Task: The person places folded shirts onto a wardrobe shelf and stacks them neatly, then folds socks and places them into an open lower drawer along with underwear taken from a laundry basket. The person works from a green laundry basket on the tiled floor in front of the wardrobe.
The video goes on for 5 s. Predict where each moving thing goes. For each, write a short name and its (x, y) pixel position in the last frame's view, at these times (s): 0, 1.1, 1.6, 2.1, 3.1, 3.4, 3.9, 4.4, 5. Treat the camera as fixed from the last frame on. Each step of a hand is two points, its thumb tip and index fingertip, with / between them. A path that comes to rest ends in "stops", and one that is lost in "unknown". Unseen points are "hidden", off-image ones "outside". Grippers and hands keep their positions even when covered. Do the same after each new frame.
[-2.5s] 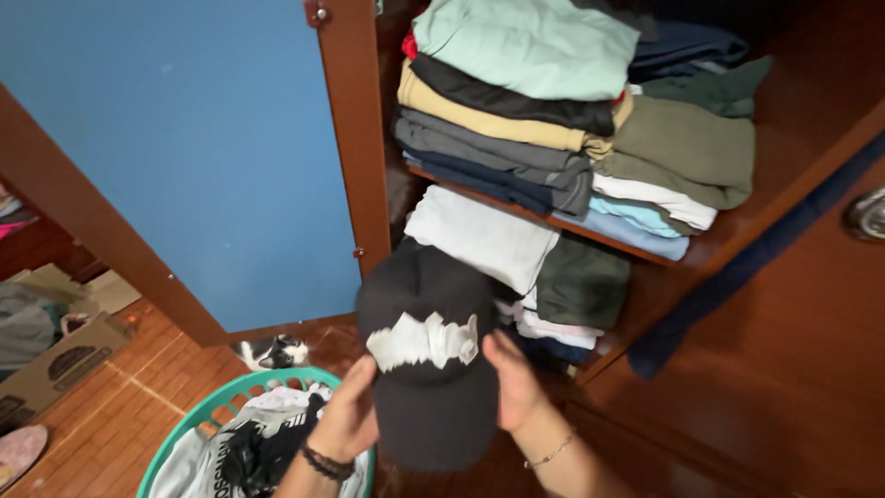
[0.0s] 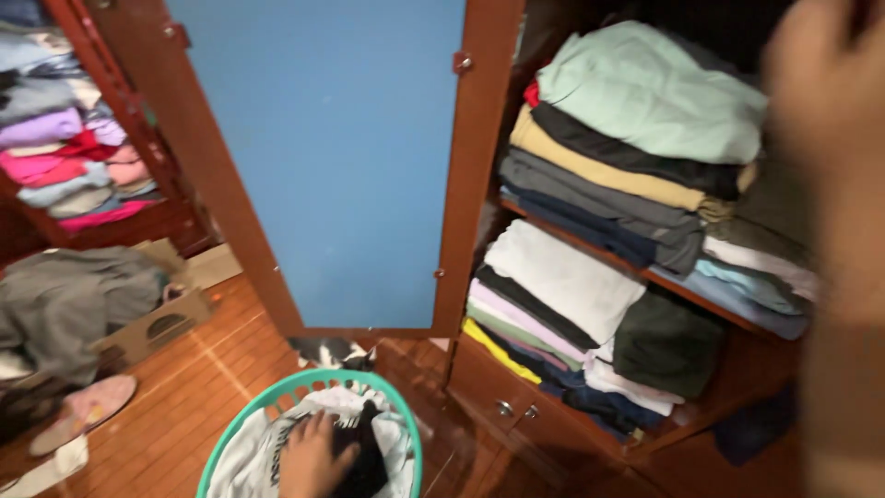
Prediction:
bunch of black socks: (358, 454) (386, 386) (425, 358) (449, 357) (453, 350) (456, 349) (515, 362) (517, 351) (505, 348)
left hand: (358, 447)/(338, 415) (370, 360)/(387, 346) (394, 340)/(413, 333) (428, 329)/(441, 308) (423, 327)/(431, 297) (413, 315)/(421, 283) (523, 374)/(495, 323) (524, 352)/(517, 337) (492, 336)/(474, 350)

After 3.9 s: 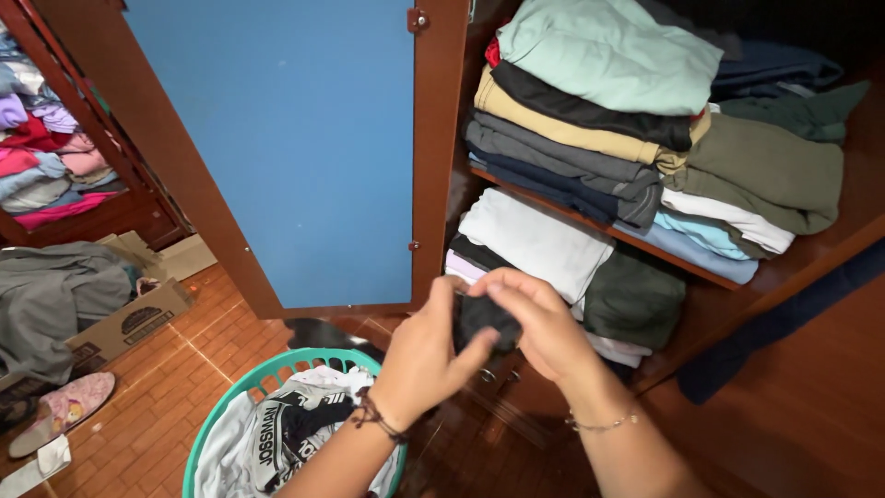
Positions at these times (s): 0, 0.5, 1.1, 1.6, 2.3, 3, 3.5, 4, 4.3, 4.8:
bunch of black socks: (483, 324) (484, 314) (475, 313) (474, 323) (485, 320) (486, 321) (513, 332) (497, 309) (494, 288) (485, 341)
left hand: (489, 334)/(461, 287) (490, 313)/(483, 300) (463, 303)/(447, 317) (460, 309)/(457, 306) (489, 337)/(468, 340) (463, 300)/(465, 300) (465, 317)/(470, 342) (440, 275)/(448, 298) (407, 262)/(425, 284) (434, 261)/(454, 264)
right hand: (497, 291)/(481, 292) (494, 316)/(483, 291) (503, 315)/(505, 279) (509, 317)/(503, 291) (513, 314)/(506, 285) (507, 331)/(490, 312) (565, 319)/(521, 305) (564, 315)/(557, 299) (628, 302)/(636, 288) (520, 349)/(511, 320)

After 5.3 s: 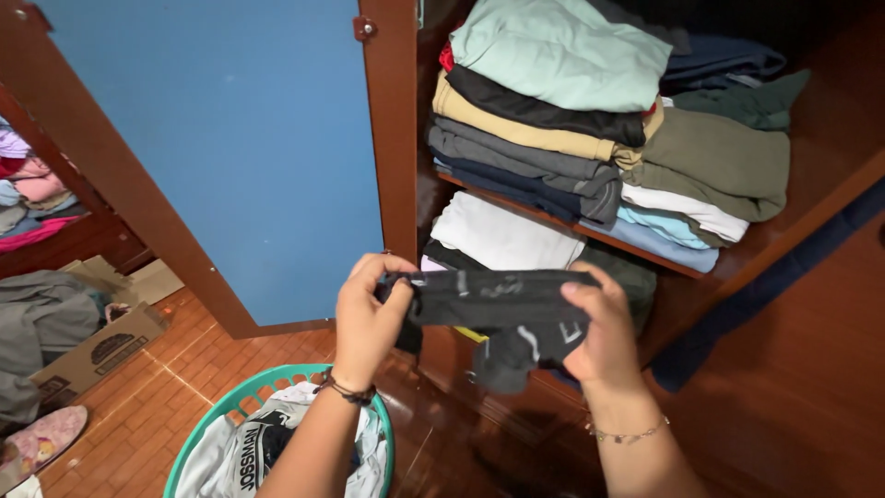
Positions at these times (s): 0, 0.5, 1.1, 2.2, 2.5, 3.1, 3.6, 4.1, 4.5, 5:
bunch of black socks: (491, 313) (492, 329) (483, 341) (449, 329) (450, 333) (450, 337) (439, 324) (489, 360) (486, 376) (483, 354)
left hand: (403, 280)/(408, 273) (498, 316)/(486, 310) (471, 294)/(475, 313) (422, 267)/(432, 286) (430, 271)/(434, 291) (412, 258)/(428, 275) (379, 247)/(403, 258) (461, 317)/(447, 301) (477, 336)/(465, 322) (451, 320)/(450, 316)
right hand: (568, 290)/(563, 285) (489, 346)/(491, 308) (487, 336)/(486, 301) (464, 316)/(471, 293) (495, 286)/(498, 291) (482, 310)/(491, 320) (478, 325)/(448, 298) (494, 322)/(478, 300) (487, 325)/(483, 307) (508, 306)/(499, 301)

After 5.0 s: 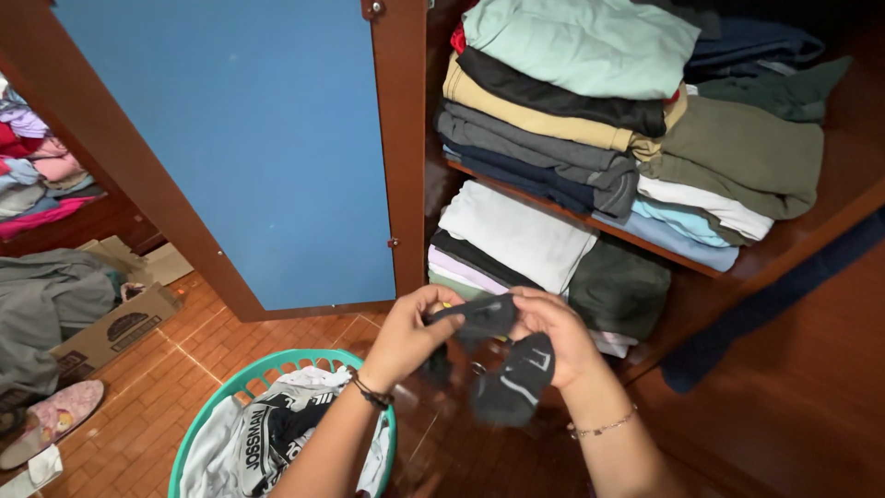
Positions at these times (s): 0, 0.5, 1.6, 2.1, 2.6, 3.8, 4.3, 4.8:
bunch of black socks: (492, 350) (474, 342) (483, 349) (478, 349) (481, 359) (489, 320) (457, 319) (467, 371)
left hand: (460, 315)/(459, 311) (447, 287)/(459, 303) (475, 332)/(457, 334) (468, 329)/(460, 329) (479, 331)/(464, 336) (413, 283)/(429, 298) (389, 271)/(422, 282) (440, 296)/(465, 310)
right hand: (519, 302)/(510, 296) (484, 330)/(489, 309) (502, 322)/(512, 323) (487, 326)/(489, 318) (491, 317)/(480, 313) (553, 296)/(503, 320) (539, 303)/(538, 292) (484, 308)/(488, 297)

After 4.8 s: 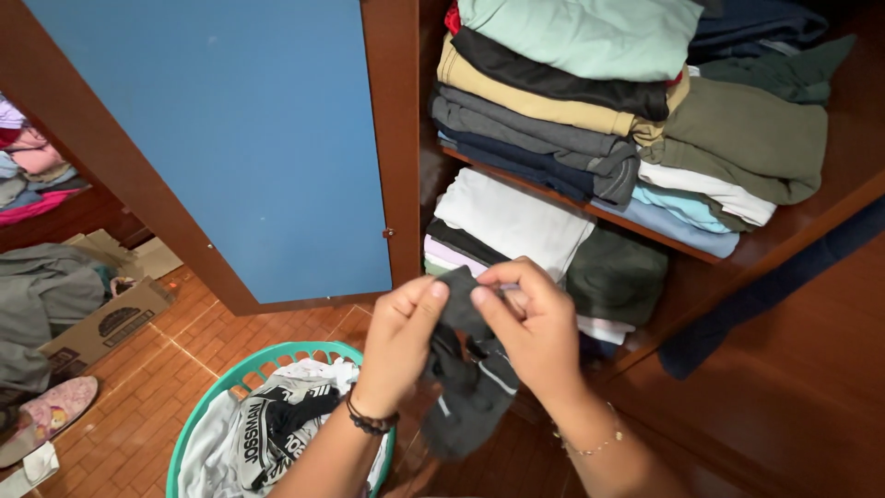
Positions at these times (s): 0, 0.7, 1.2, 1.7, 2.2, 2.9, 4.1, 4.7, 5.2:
bunch of black socks: (465, 360) (483, 348) (513, 327) (523, 363) (497, 343) (499, 352) (515, 348) (529, 346) (519, 366)
left hand: (435, 285)/(461, 298) (431, 279)/(460, 291) (444, 279)/(432, 261) (497, 311)/(494, 302) (492, 304)/(495, 324) (496, 316)/(504, 314) (510, 312)/(513, 322) (517, 325)/(517, 327) (512, 338)/(510, 343)
right hand: (480, 296)/(484, 285) (521, 323)/(500, 305) (538, 306)/(525, 301) (540, 312)/(524, 309) (537, 317)/(540, 304) (534, 327)/(542, 304) (542, 323)/(539, 315) (554, 331)/(549, 323) (532, 340)/(522, 334)

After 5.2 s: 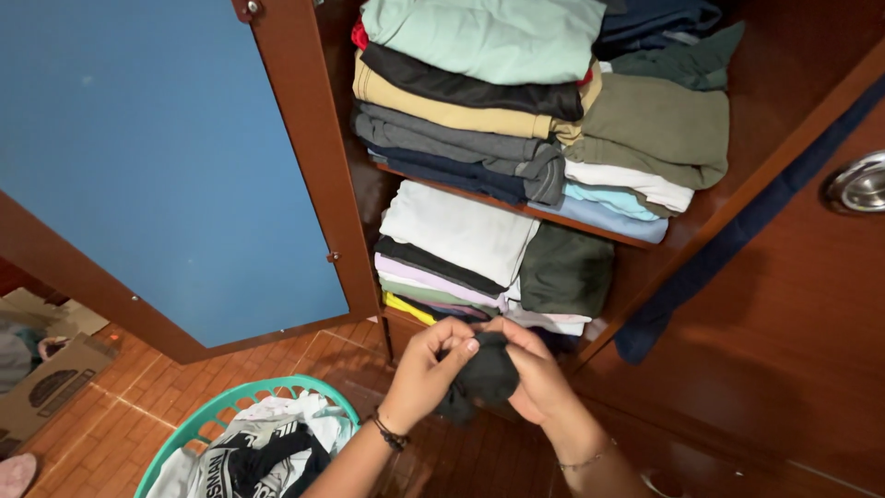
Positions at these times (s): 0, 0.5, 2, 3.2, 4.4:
bunch of black socks: (484, 371) (480, 361) (322, 358) (402, 342) (406, 337)
left hand: (473, 344)/(472, 349) (466, 335)/(466, 329) (238, 315)/(255, 300) (368, 337)/(367, 335) (373, 337)/(383, 320)
right hand: (495, 342)/(483, 338) (499, 336)/(494, 318) (349, 362)/(337, 335) (414, 320)/(416, 321) (409, 335)/(411, 323)

